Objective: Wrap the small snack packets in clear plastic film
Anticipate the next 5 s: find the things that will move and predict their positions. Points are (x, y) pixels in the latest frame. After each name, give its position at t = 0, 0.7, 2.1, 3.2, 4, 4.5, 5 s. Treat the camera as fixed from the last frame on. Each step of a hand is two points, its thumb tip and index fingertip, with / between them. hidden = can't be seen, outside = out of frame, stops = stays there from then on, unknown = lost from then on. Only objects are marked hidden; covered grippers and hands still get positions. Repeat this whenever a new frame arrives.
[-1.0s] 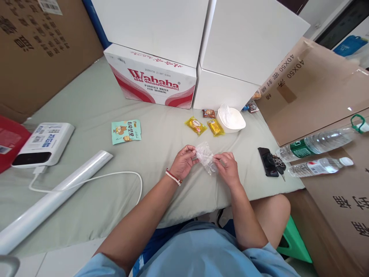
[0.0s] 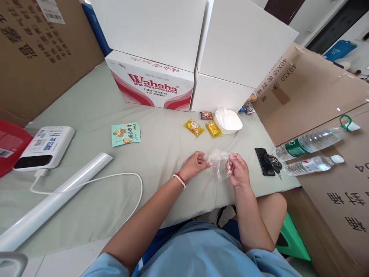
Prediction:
clear plastic film sheet: (219, 163) (220, 162) (203, 162) (205, 161) (196, 170) (190, 175) (196, 175)
left hand: (211, 162)/(205, 158) (202, 156)/(200, 157) (178, 149)/(173, 153) (180, 170)/(173, 173) (175, 185)/(168, 192) (165, 199)/(158, 208) (181, 169)/(180, 162)
right hand: (230, 154)/(231, 158) (245, 158)/(244, 158) (231, 167)/(230, 168) (230, 168)/(230, 170) (196, 158)/(194, 149) (203, 145)/(206, 148) (202, 145)/(200, 141)

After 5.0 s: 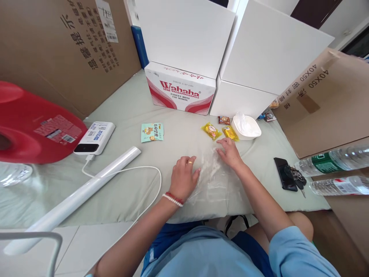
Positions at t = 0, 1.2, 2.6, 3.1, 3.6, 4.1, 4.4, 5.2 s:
clear plastic film sheet: (210, 177) (224, 168) (210, 173) stops
teal snack packet: (152, 132) (152, 132) (152, 132) (187, 130) (213, 166) stops
small brown snack packet: (224, 120) (224, 120) (224, 120) (224, 120) (224, 120) (224, 120) (221, 118) (215, 162)
left hand: (197, 169)/(196, 162) (202, 154)/(210, 150) (203, 164)/(205, 152) (204, 163)/(206, 154) (202, 161)/(205, 151) (195, 159)/(197, 150) stops
right hand: (218, 148)/(216, 144) (206, 195)/(202, 181) (167, 151)/(161, 141) (188, 131)/(188, 132) (221, 161)/(222, 152) (219, 149)/(216, 143) (222, 122)/(220, 117) (213, 159)/(208, 156)

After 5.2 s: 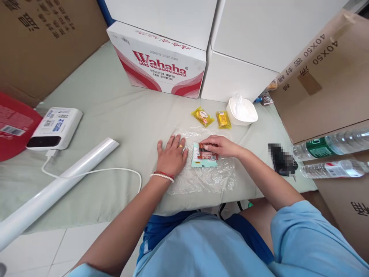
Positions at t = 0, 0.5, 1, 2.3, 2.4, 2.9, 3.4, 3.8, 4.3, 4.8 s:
clear plastic film sheet: (205, 163) (204, 163) (202, 162) (200, 162) (200, 162) (203, 164) (207, 152) (201, 149) (195, 144) (198, 146)
left hand: (187, 149)/(186, 138) (187, 149)/(187, 138) (187, 149)/(187, 139) (184, 148)/(184, 139) (182, 147)/(181, 138) (176, 197)/(177, 187) (172, 162)/(171, 161) (169, 142)/(168, 140) (208, 155)/(211, 150) (207, 155)/(210, 151)
right hand: (205, 149)/(200, 146) (209, 155)/(201, 144) (205, 159)/(194, 149) (203, 160)/(198, 147) (204, 159)/(198, 147) (228, 190)/(224, 176) (236, 159)/(234, 160) (229, 148)/(228, 147) (203, 133)/(202, 126) (207, 139)/(208, 142)

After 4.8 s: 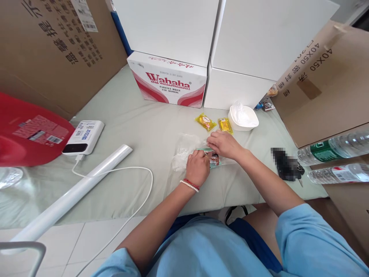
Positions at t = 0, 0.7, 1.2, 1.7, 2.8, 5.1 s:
clear plastic film sheet: (201, 150) (199, 161) (201, 161) (211, 158) (196, 157) hidden
teal snack packet: (212, 158) (204, 160) (203, 161) (210, 158) (199, 157) hidden
small brown snack packet: (213, 158) (204, 157) (202, 157) (209, 158) hidden hidden
left hand: (208, 159)/(212, 155) (177, 146)/(179, 146) (189, 160)/(186, 159) (205, 162)/(209, 156) (197, 157)/(196, 156) unknown
right hand: (208, 144)/(209, 147) (209, 164)/(203, 165) (204, 171)/(198, 162) (220, 155)/(217, 153) (205, 155)/(201, 153) (247, 111)/(247, 110)

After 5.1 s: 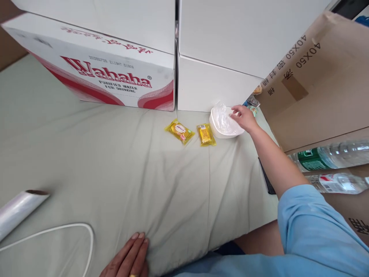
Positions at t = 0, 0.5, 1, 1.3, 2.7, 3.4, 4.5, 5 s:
clear plastic film sheet: (226, 119) (238, 119) (185, 191) (165, 195) (173, 188) (182, 191) (184, 206) (176, 224)
clear plastic film sheet: hidden hidden hidden (245, 126) (229, 118) (228, 121) stops
right hand: (232, 115)/(231, 113) (239, 124)/(243, 127) (198, 198)/(203, 193) (247, 143)/(252, 146) (227, 126)/(237, 112) (195, 192)/(198, 191) (203, 204)/(206, 190) (198, 219)/(200, 206)

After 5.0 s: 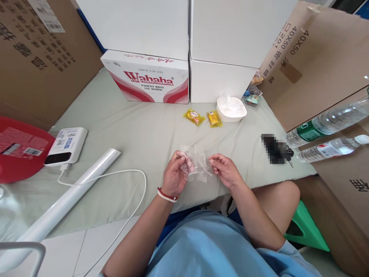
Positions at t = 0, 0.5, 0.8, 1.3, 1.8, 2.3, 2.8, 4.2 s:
clear plastic film sheet: (195, 163) (190, 169) (189, 167) (184, 169) (178, 176) (183, 175) (191, 171) (198, 182)
left hand: (187, 158)/(183, 159) (176, 164)/(173, 168) (170, 160)/(168, 165) (169, 165)/(167, 171) (164, 171)/(162, 178) (158, 166)/(155, 176) (156, 167)/(154, 171) (188, 182)/(188, 184)
right hand: (209, 161)/(210, 160) (200, 169)/(203, 170) (206, 169)/(208, 170) (199, 167)/(200, 168) (191, 174)/(194, 173) (200, 172)/(201, 175) (227, 160)/(226, 161) (207, 202)/(200, 195)

